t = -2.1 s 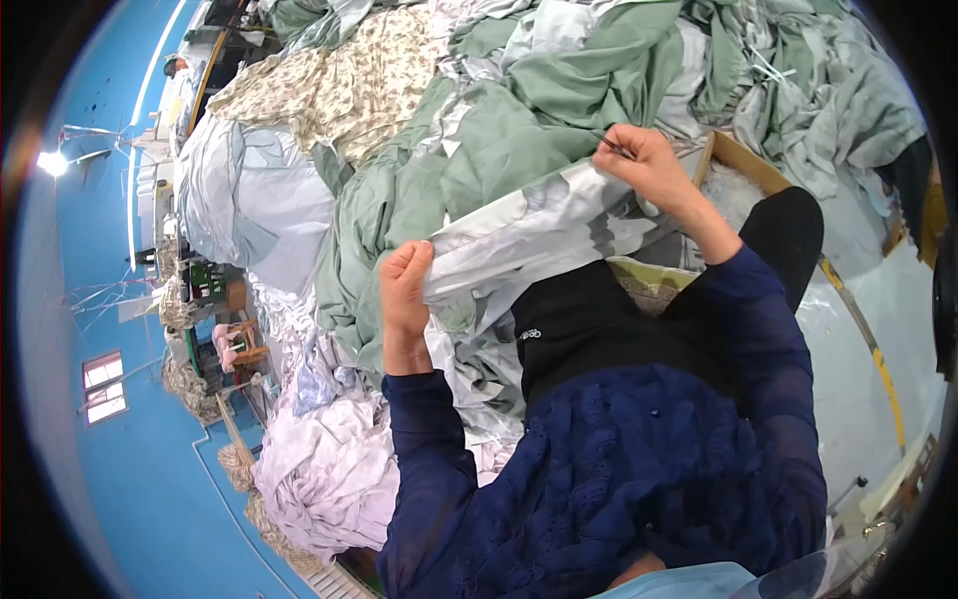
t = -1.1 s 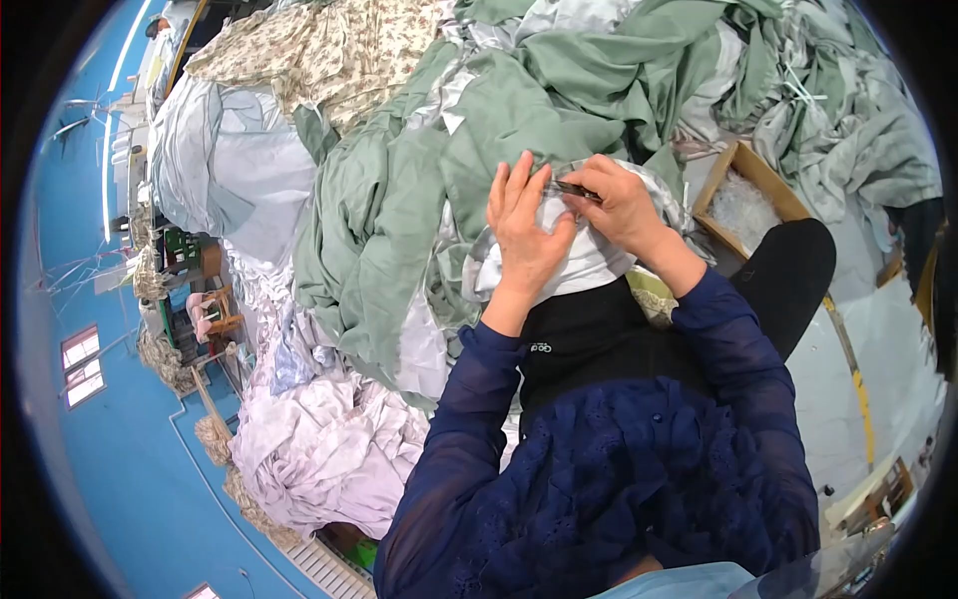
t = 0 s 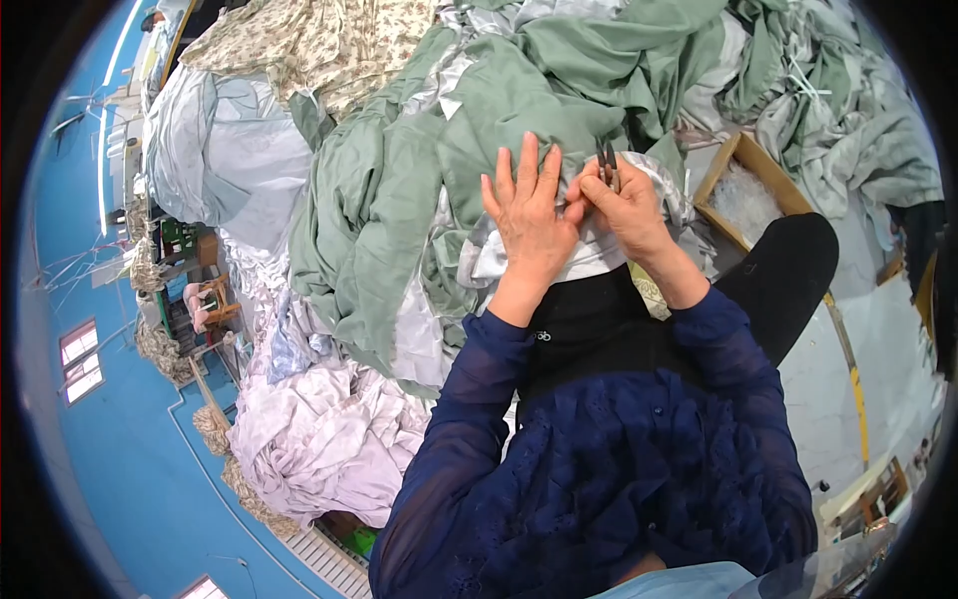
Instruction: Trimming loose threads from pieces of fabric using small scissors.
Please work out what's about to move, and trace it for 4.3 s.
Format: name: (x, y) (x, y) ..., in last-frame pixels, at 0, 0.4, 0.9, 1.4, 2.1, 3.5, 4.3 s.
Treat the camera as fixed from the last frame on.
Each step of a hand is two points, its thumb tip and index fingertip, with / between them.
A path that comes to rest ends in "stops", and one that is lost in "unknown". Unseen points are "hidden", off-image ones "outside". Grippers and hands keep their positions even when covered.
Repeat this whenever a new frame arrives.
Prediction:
small black thread snips: (608, 163) (625, 201) (667, 179) (654, 192) (632, 230) (649, 205) (779, 145)
green and white-grey fabric sheet: (576, 225) (586, 230) (605, 241) (608, 236) (589, 236) (594, 233) (601, 226)
left hand: (572, 202)/(556, 152) (565, 210)/(553, 152) (612, 204)/(596, 213) (608, 198)/(603, 212) (584, 194)/(586, 207) (578, 187)/(583, 199) (579, 188)/(582, 206)
right hand: (587, 175)/(585, 185) (606, 214)/(612, 224) (642, 197)/(642, 204) (634, 208)/(635, 213) (613, 241)/(610, 230) (624, 209)/(627, 205) (761, 156)/(764, 146)

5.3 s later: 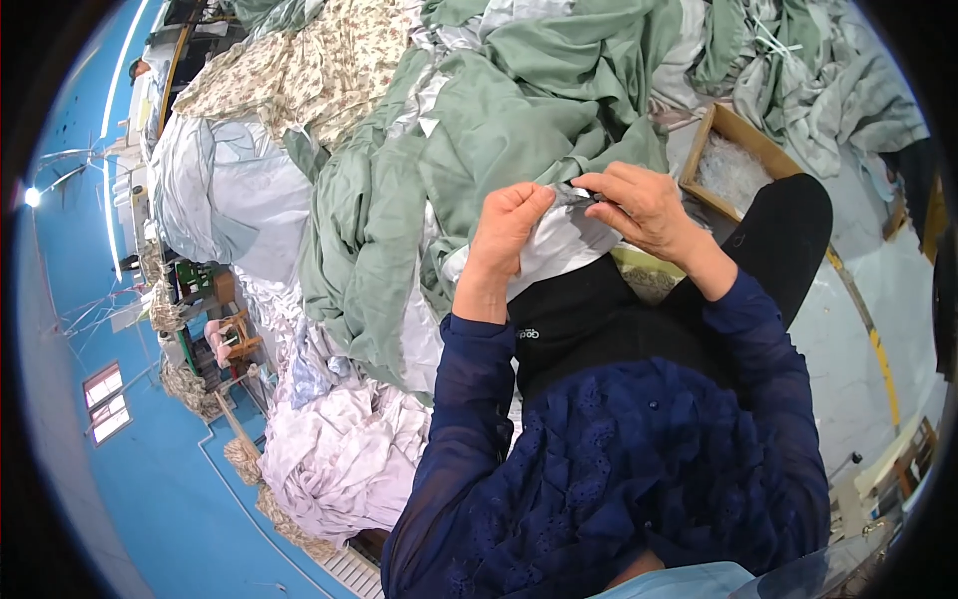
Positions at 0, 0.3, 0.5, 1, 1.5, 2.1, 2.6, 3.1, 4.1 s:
right hand: (593, 211)/(584, 183) (585, 212)/(576, 183) (584, 212)/(576, 183) (585, 211)/(574, 184) (582, 215)/(573, 187) (575, 213)/(568, 191) (575, 215)/(570, 189) (583, 207)/(573, 186) (582, 217)/(592, 222)

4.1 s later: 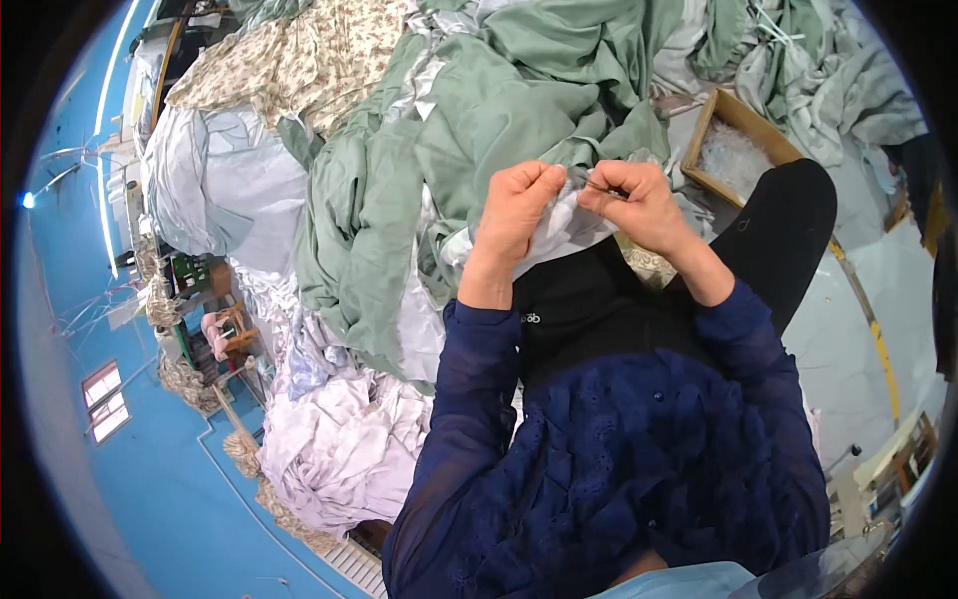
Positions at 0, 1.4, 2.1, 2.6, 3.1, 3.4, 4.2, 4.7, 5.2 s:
small black thread snips: (602, 189) (581, 159) (607, 154) (552, 206) (544, 205) (546, 203) (635, 173) (608, 174) (653, 144)
green and white-grey fabric sheet: (561, 214) (545, 216) (563, 214) (550, 227) (548, 228) (548, 229) (543, 212) (575, 204) (563, 215)
left hand: (561, 170)/(556, 193) (509, 194)/(502, 180) (538, 194)/(534, 189) (520, 203)/(521, 209) (523, 205)/(522, 215) (521, 205)/(520, 215) (637, 275)/(657, 261) (552, 195)/(541, 179) (512, 229)/(500, 223)
right hand: (587, 198)/(597, 203) (557, 178)/(564, 187) (589, 169)/(587, 179) (570, 218)/(563, 192) (562, 219)/(555, 196) (564, 217)/(557, 196) (621, 174)/(621, 163) (610, 181)/(606, 165) (629, 166)/(640, 161)

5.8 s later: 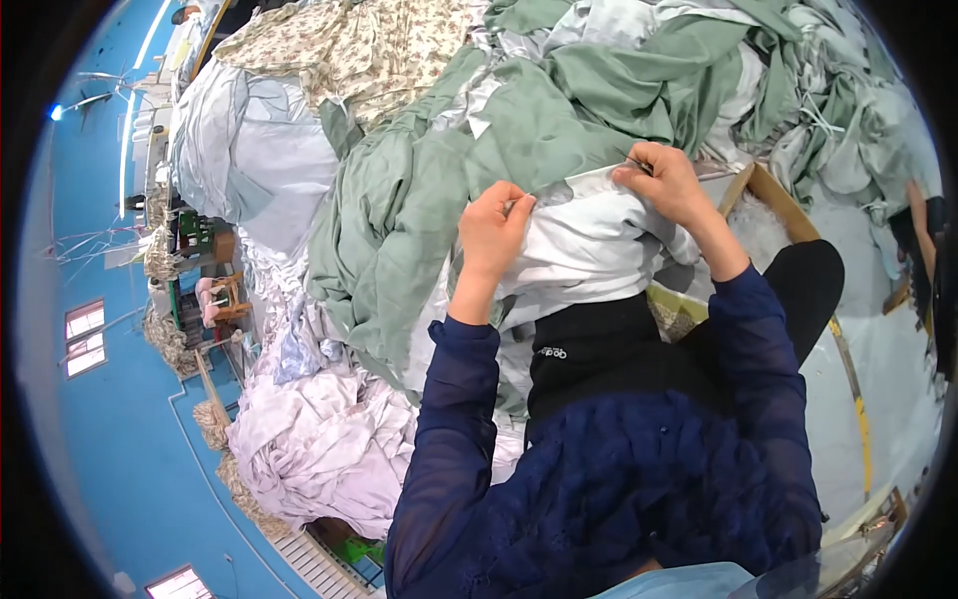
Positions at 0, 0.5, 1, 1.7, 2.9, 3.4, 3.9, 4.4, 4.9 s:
small black thread snips: (638, 165) (634, 164) (640, 161) (595, 202) (565, 209) (712, 176) (615, 205) (603, 204) (605, 204)
green and white-grey fabric sheet: (572, 225) (594, 218) (589, 221) (574, 230) (572, 234) (577, 226) (586, 229) (580, 232) (564, 235)
left hand: (529, 199)/(523, 202) (586, 209)/(570, 193) (560, 204)/(555, 211) (537, 196)/(543, 203) (533, 203)/(534, 213) (687, 318)/(707, 305) (576, 224)/(559, 212) (561, 215)/(554, 221) (509, 219)/(512, 228)
right hand: (619, 175)/(637, 175) (615, 170)/(634, 175) (617, 166)/(637, 173) (591, 212)/(588, 195) (581, 218)/(579, 203) (710, 183)/(706, 167) (606, 215)/(608, 194) (594, 207)/(595, 195) (594, 208)/(593, 196)

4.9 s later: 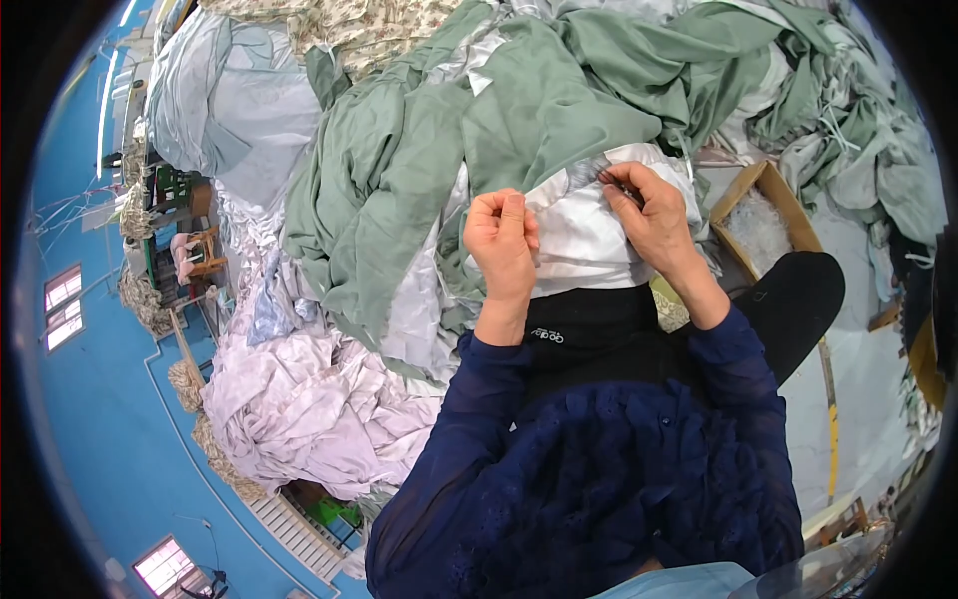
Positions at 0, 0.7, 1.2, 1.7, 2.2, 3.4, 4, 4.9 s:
small black thread snips: (623, 187) (617, 187) (616, 186) (617, 189) (596, 197) (645, 216) (623, 212) (579, 211)
left hand: (515, 192)/(517, 201) (502, 194)/(487, 198) (597, 213)/(575, 185) (563, 185)/(559, 192) (560, 187)/(558, 198) (560, 204)/(554, 206) (566, 198)/(562, 206) (556, 207)/(555, 213)
right hand: (611, 190)/(611, 176) (609, 193)/(609, 178) (607, 192)/(611, 177) (609, 196)/(610, 177) (599, 208)/(601, 187) (618, 225)/(617, 203) (613, 219)/(611, 196) (593, 225)/(588, 200)

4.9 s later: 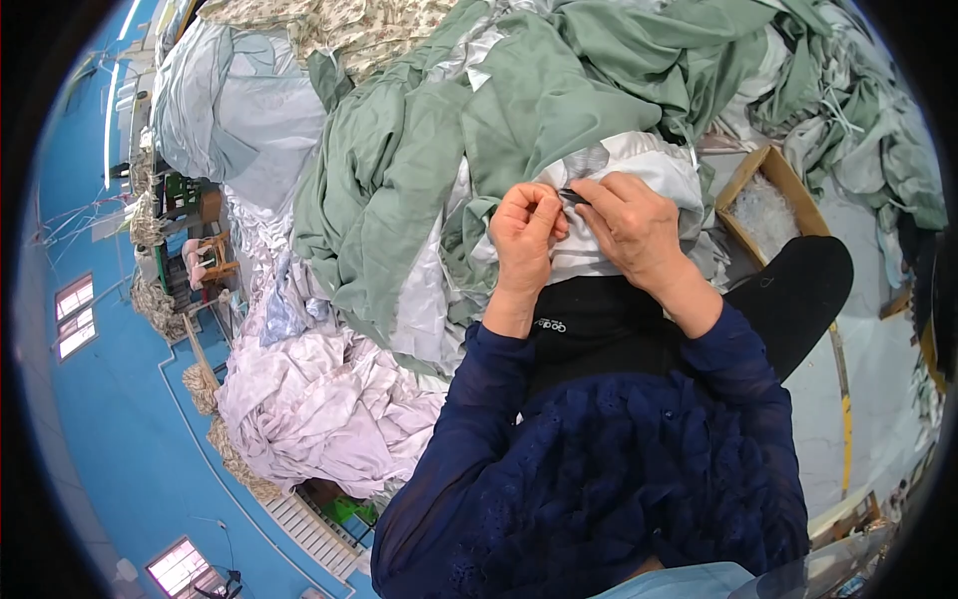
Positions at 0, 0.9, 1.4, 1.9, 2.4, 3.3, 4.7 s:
small black thread snips: (573, 198) (710, 189) (859, 263) (853, 241) (831, 225) (644, 132) (618, 214)
green and white-grey fabric sheet: (575, 217) (592, 195) (592, 195) (592, 195) (592, 195) (627, 201) (612, 249)
left hand: (552, 196)/(551, 201) (650, 252)/(642, 255) (843, 243)/(852, 223) (821, 261)/(821, 243) (627, 159)/(610, 126) (602, 197)/(582, 176) (595, 200)/(599, 198)
right hand: (589, 211)/(582, 186) (703, 209)/(709, 181) (861, 257)/(861, 245) (855, 239)/(855, 227) (824, 210)/(813, 200) (622, 143)/(623, 138) (631, 227)/(633, 203)

